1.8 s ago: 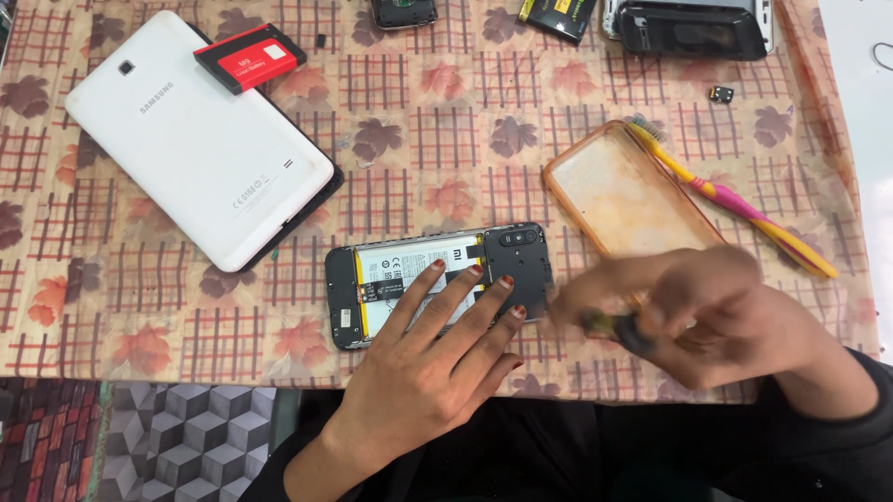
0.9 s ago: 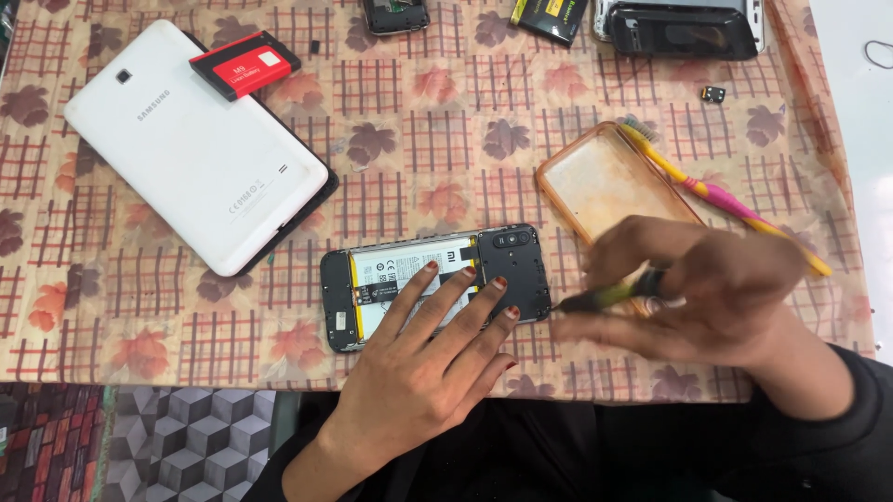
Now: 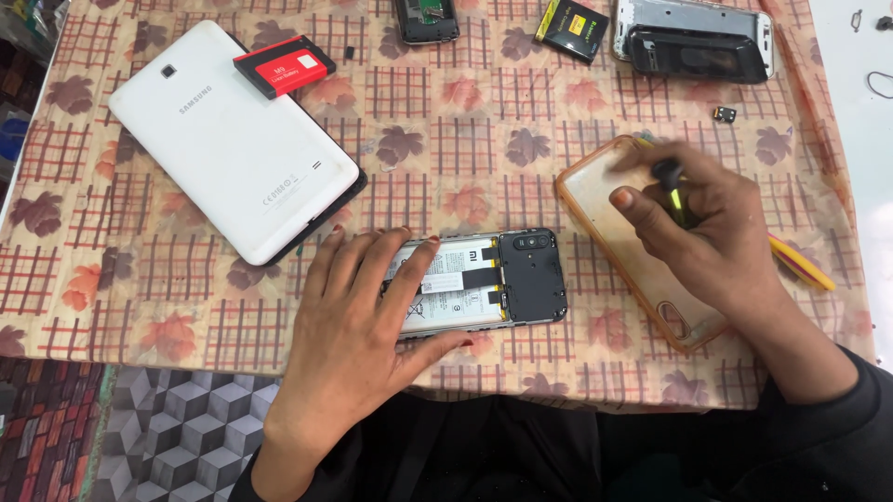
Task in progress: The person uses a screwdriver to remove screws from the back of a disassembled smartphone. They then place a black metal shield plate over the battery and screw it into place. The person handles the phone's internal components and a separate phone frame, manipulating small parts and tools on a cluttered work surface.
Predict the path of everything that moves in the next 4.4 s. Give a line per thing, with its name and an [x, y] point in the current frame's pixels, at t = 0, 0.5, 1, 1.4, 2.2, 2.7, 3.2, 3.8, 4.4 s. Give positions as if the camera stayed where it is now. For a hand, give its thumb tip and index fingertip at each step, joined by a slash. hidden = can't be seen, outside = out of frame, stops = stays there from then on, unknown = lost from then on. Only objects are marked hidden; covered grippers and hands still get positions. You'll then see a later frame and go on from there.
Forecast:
opened Mi smartphone with exposed battery: [453, 283] [428, 249] [428, 249] [428, 249] [422, 253] [437, 267] [495, 280] [492, 265] [466, 261]
green and black screwdriver: [675, 199] [699, 266] [752, 290] [747, 289] [718, 271] [693, 261] [625, 281] [620, 258] [578, 294]
left hand: [467, 345]/[423, 247] [373, 299]/[375, 321] [303, 362]/[324, 402] [438, 311]/[415, 235] [422, 315]/[385, 253] [444, 356]/[437, 309] [514, 402]/[515, 332] [479, 341]/[488, 307] [459, 344]/[440, 303]
right hand: [625, 201]/[633, 198] [680, 219]/[649, 237] [734, 209]/[735, 269] [706, 217]/[669, 252] [663, 205]/[645, 245] [628, 210]/[628, 237] [582, 268]/[583, 247] [590, 254]/[589, 232] [586, 272]/[571, 244]

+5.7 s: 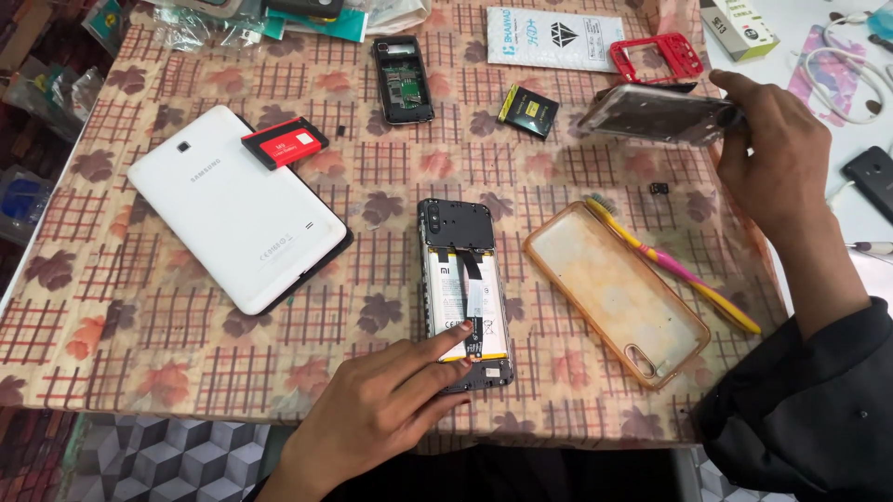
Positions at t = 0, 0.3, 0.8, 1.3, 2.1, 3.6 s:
opened Mi smartphone with exposed battery: [463, 294] [464, 297] [463, 294] [444, 253] [423, 205] [467, 166]
green and black screwdriver: [731, 117] [740, 117] [754, 130] [701, 145] [685, 142] [675, 135]
silver metal phone frame: [656, 114] [665, 109] [674, 114] [646, 124] [633, 126] [623, 122]
left hand: [461, 406]/[457, 369] [461, 409]/[457, 372] [455, 402]/[455, 367] [395, 341]/[420, 314] [363, 266]/[397, 205] [442, 234]/[479, 192]
right hand: [740, 123]/[717, 86] [737, 126]/[727, 105] [717, 131]/[712, 119] [695, 151]/[693, 120] [683, 151]/[685, 120] [676, 151]/[679, 117]

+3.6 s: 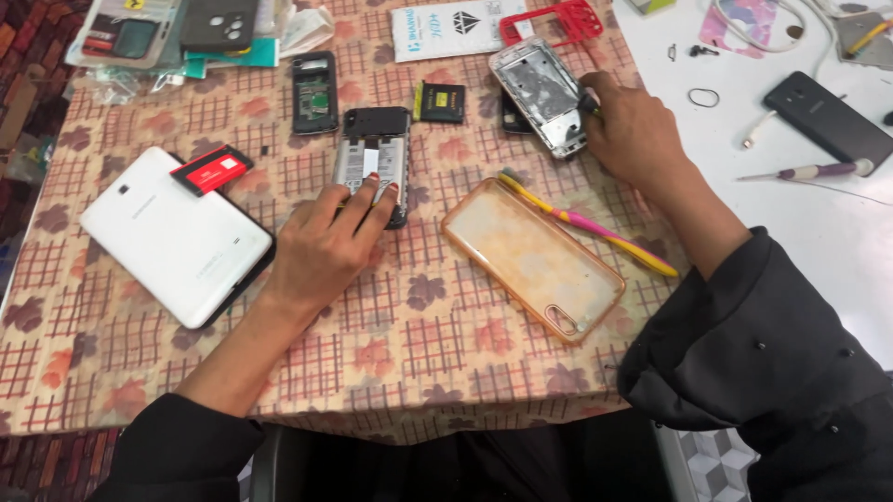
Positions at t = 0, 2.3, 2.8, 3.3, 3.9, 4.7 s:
opened Mi smartphone with exposed battery: [373, 167] [353, 126] stops
green and black screwdriver: [586, 100] hidden [493, 331] [449, 359] [496, 318] [528, 283]
silver metal phone frame: [541, 96] [509, 108] stops
black plastic phone housing: hidden hidden [389, 329] [395, 328] [429, 300] [421, 297]
left hand: [366, 236]/[387, 190] [409, 207]/[424, 190] [412, 257]/[425, 244] [368, 329]/[425, 263] [397, 343]/[441, 246] [390, 363]/[452, 261]
right hand: [590, 115]/[586, 82] [728, 194]/[647, 119] [439, 398]/[365, 397] [452, 375]/[386, 351] [499, 348]/[426, 293] [469, 343]/[418, 311]

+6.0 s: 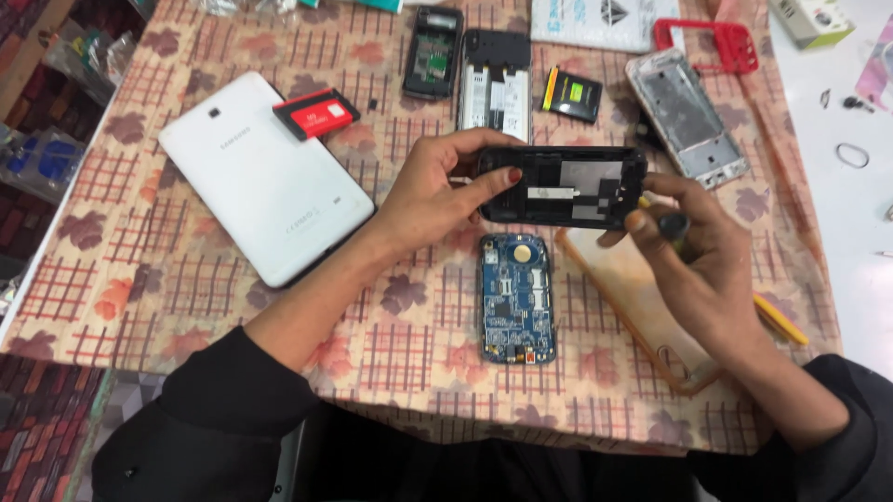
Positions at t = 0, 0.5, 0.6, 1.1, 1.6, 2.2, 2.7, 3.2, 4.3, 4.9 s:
green and black screwdriver: [671, 229] [646, 235] [646, 234] [615, 269] [616, 269] [611, 260] [618, 240] [593, 225] stops
black plastic phone housing: [561, 187] [551, 200] [548, 206] [538, 230] [540, 225] [534, 221] [520, 240] [536, 264] [538, 282] [538, 285]
white label strip: [551, 192] [544, 206] [539, 213] [533, 235] [539, 235] [531, 228] [512, 247] [534, 266] [545, 287] [539, 280]
left hand: [521, 177]/[528, 151] [516, 184]/[526, 164] [515, 185]/[523, 165] [526, 191]/[528, 183] [511, 169]/[516, 208] [499, 157]/[508, 188] [520, 174]/[523, 185] [547, 206]/[553, 205] [555, 261]/[577, 208] [547, 234]/[567, 224]
right hand: [634, 219]/[638, 181] [599, 239]/[615, 170] [588, 252]/[607, 188] [570, 287]/[560, 229] [585, 278]/[570, 220] [590, 265]/[580, 222] [617, 235]/[626, 176] [553, 318]/[551, 258] [561, 307]/[561, 287] [551, 316]/[552, 292]

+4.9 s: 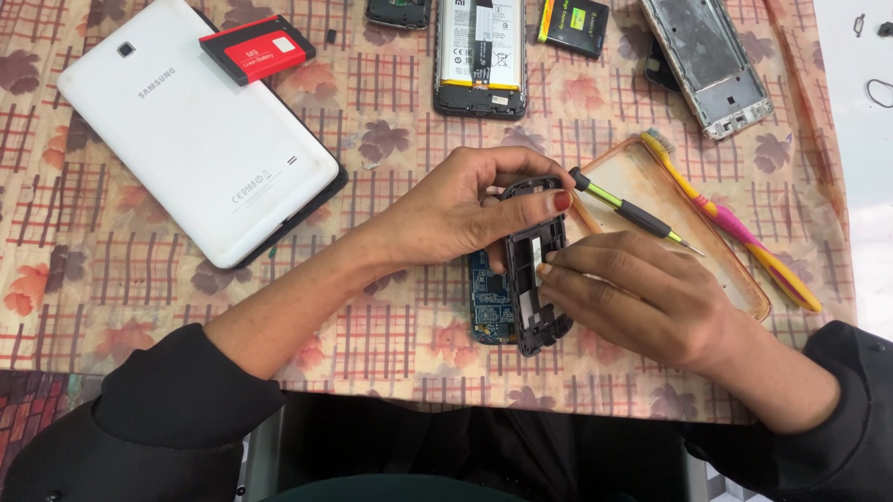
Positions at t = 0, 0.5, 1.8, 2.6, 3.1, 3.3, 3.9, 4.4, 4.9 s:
black plastic phone housing: [536, 265] [537, 259] [553, 260] [536, 246] [521, 213] [528, 213] [509, 191] [511, 197] [545, 213]
white label strip: [537, 259] [539, 256] [553, 250] [596, 207] hidden hidden hidden [570, 236] hidden
left hand: [549, 209]/[567, 192] [552, 208]/[561, 182] [555, 280]/[590, 173] [524, 234]/[571, 167] [519, 208]/[564, 133] [515, 203]/[563, 129] [495, 142]/[532, 108] [511, 142]/[535, 113] [533, 166]/[553, 128]
right hand: [550, 299]/[552, 273] [555, 284]/[561, 261] [582, 259]/[581, 238] [630, 202]/[621, 202] [612, 228]/[618, 213] [626, 214]/[628, 205] [617, 242]/[624, 237] [595, 274]/[608, 269] [576, 272]/[567, 211]

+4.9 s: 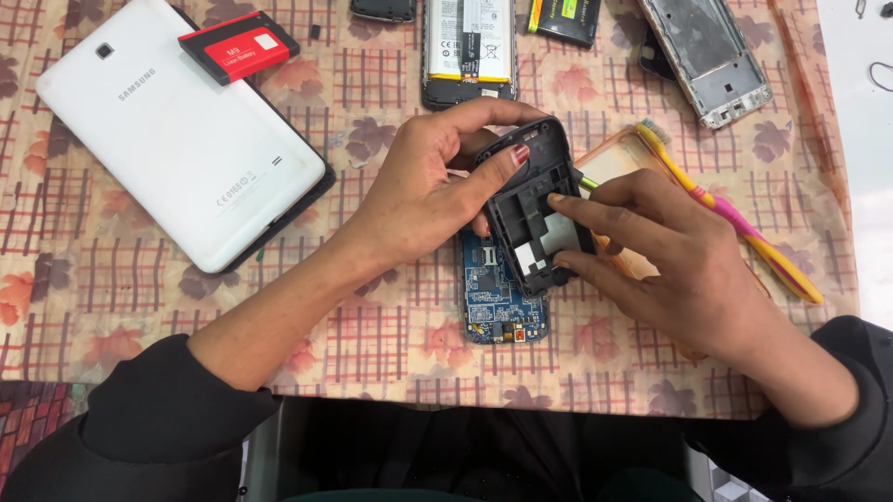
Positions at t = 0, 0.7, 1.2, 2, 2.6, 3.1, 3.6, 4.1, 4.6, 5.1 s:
black plastic phone housing: [536, 206] [534, 210] [533, 218] [535, 240] [539, 244] [537, 239] [545, 239] [540, 241] [534, 232] [547, 191]
left hand: [522, 158]/[542, 119] [518, 159]/[538, 121] [518, 163]/[541, 125] [516, 265]/[527, 242] [520, 261]/[524, 232] [522, 261]/[521, 229] [531, 260]/[530, 224] [531, 259]/[527, 230] [532, 254]/[565, 201] [545, 284]/[548, 68]
right hand: [569, 265]/[557, 203] [584, 253]/[583, 238] [569, 265]/[592, 218] [574, 261]/[589, 216] [569, 268]/[584, 223] [556, 273]/[582, 197] [560, 275]/[573, 201] [555, 269]/[556, 194] [569, 248]/[572, 178] [581, 221]/[631, 154]

